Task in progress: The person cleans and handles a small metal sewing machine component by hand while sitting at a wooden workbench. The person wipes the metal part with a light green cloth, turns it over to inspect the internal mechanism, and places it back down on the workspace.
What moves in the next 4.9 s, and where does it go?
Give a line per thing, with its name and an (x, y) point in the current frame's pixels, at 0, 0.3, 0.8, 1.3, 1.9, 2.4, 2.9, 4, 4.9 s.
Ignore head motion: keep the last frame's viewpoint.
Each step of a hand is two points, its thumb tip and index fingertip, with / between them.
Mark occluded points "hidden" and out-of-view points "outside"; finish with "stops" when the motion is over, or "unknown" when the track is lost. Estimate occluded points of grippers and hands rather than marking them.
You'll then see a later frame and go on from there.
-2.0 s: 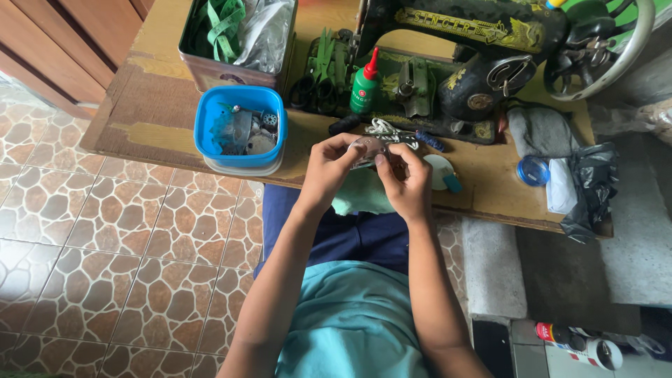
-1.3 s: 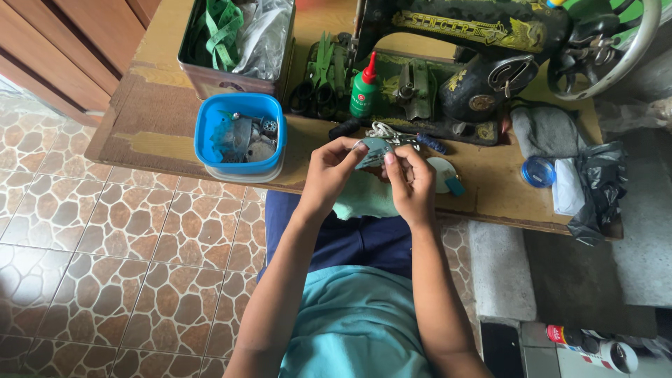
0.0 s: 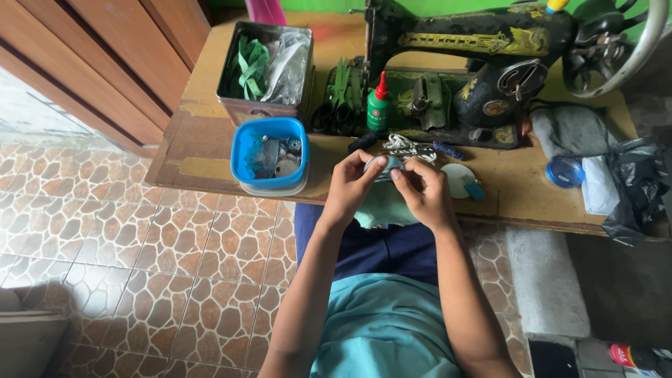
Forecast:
right hand: (394, 172)/(402, 180) (393, 174)/(404, 182) (395, 171)/(403, 183) (407, 165)/(406, 175) (402, 169)/(399, 169) (399, 173)/(398, 170) (394, 181)/(400, 185) (406, 171)/(400, 177) (396, 177)/(398, 175)

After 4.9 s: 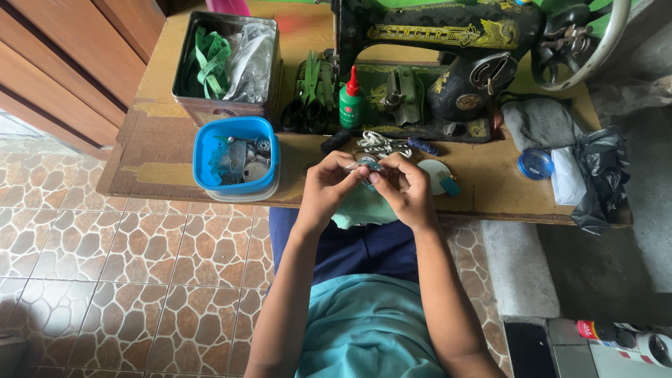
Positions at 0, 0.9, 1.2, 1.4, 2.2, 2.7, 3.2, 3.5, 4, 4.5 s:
semicircular metal needle plate: (368, 169) (365, 170) (373, 164) (375, 164) (362, 170) (368, 159) (366, 153) (367, 153) (362, 160) (360, 162)
left hand: (364, 171)/(360, 168) (356, 168)/(357, 167) (362, 171)/(363, 166) (362, 173)/(363, 171) (354, 167)/(353, 168) (356, 170)/(360, 158) (351, 164)/(347, 140) (352, 163)/(356, 156) (346, 161)/(350, 154) (347, 164)/(350, 155)
right hand: (372, 176)/(375, 174) (368, 181)/(371, 179) (377, 170)/(378, 168) (379, 168)/(379, 166) (369, 175)/(371, 171) (382, 168)/(378, 157) (385, 167)/(380, 154) (383, 166)/(392, 141) (372, 175)/(373, 169) (377, 172)/(374, 162)

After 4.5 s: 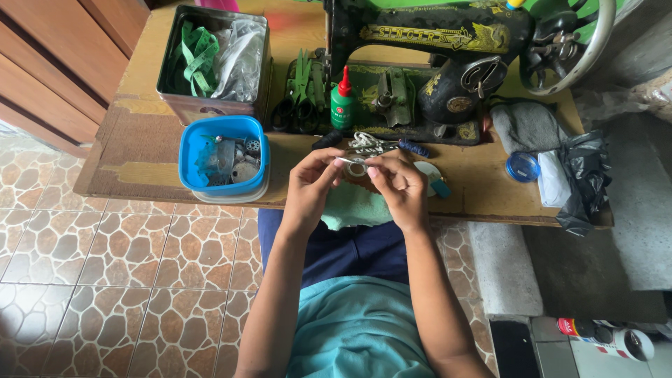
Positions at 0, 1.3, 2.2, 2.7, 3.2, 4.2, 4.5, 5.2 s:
semicircular metal needle plate: (355, 162) (363, 158) (355, 158) (364, 164) (366, 154) (366, 151) (364, 151) (358, 156)
left hand: (341, 163)/(345, 155) (349, 169)/(348, 144) (340, 166)/(338, 156) (349, 167)/(351, 158) (349, 168)/(350, 143) (345, 162)/(350, 142) (347, 163)/(347, 141) (345, 171)/(350, 146)
right hand: (371, 171)/(369, 162) (381, 175)/(373, 158) (367, 178)/(367, 171) (376, 171)/(374, 158) (376, 167)/(375, 150) (374, 166)/(375, 152) (374, 168)/(373, 156) (369, 172)/(366, 159)

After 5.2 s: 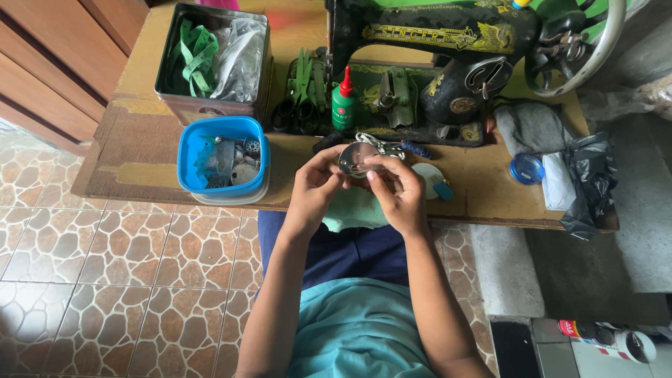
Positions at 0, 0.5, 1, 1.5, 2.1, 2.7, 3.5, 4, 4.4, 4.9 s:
left hand: (346, 174)/(350, 149) (346, 174)/(350, 159) (347, 165)/(347, 165) (348, 165)/(345, 165) (347, 166)/(346, 162) (344, 165)/(345, 154) (341, 164)/(333, 139) (342, 163)/(337, 143) (348, 166)/(350, 163) (349, 165)/(347, 155)
right hand: (370, 175)/(367, 162) (372, 174)/(374, 160) (369, 174)/(388, 140) (370, 174)/(378, 157) (372, 171)/(374, 158) (372, 173)/(372, 166) (378, 170)/(376, 155) (375, 169)/(384, 146) (379, 167)/(389, 146) (376, 168)/(383, 147)

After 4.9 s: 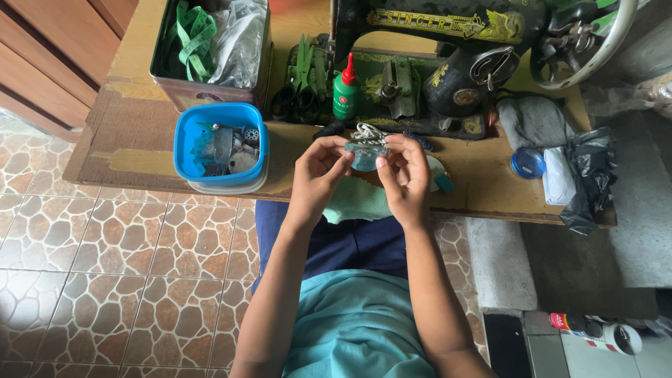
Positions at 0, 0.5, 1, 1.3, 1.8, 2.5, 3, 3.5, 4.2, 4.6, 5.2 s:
left hand: (351, 156)/(350, 146) (346, 153)/(336, 134) (339, 149)/(330, 136) (344, 151)/(335, 137) (352, 156)/(354, 154) (354, 162)/(355, 149) (350, 155)/(357, 154) (350, 154)/(358, 149) (356, 162)/(359, 159) (348, 153)/(352, 155) (347, 152)/(352, 156)
right hand: (379, 160)/(387, 139) (376, 162)/(386, 138) (370, 166)/(371, 159) (377, 161)/(377, 160) (380, 159)/(380, 157) (378, 160)/(377, 163) (368, 166)/(371, 166) (382, 159)/(383, 148) (396, 154)/(393, 154) (383, 160)/(384, 162) (378, 161)/(380, 170)

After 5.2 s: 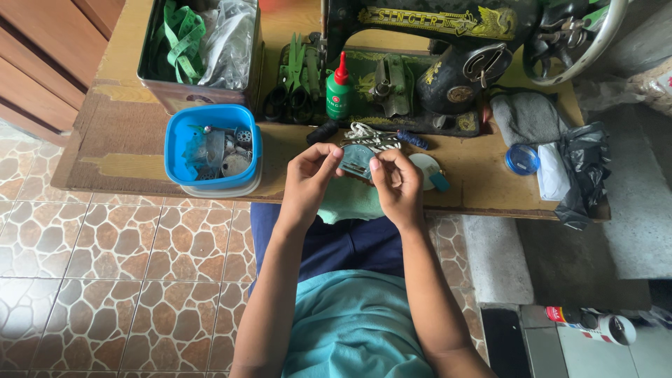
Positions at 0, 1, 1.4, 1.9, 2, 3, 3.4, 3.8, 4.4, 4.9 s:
left hand: (341, 153)/(346, 156) (323, 147)/(331, 153) (319, 145)/(328, 149) (323, 146)/(332, 150) (329, 147)/(336, 151) (355, 169)/(357, 162) (348, 160)/(344, 168) (354, 166)/(354, 165) (352, 165)/(355, 164) (347, 159)/(346, 161)
right hand: (373, 161)/(375, 170) (359, 175)/(360, 179) (372, 180)/(359, 178) (368, 184)/(361, 182) (369, 181)/(367, 183) (366, 167)/(364, 175) (361, 169)/(365, 177) (366, 166)/(367, 175) (370, 163)/(369, 168) (359, 171)/(359, 169)

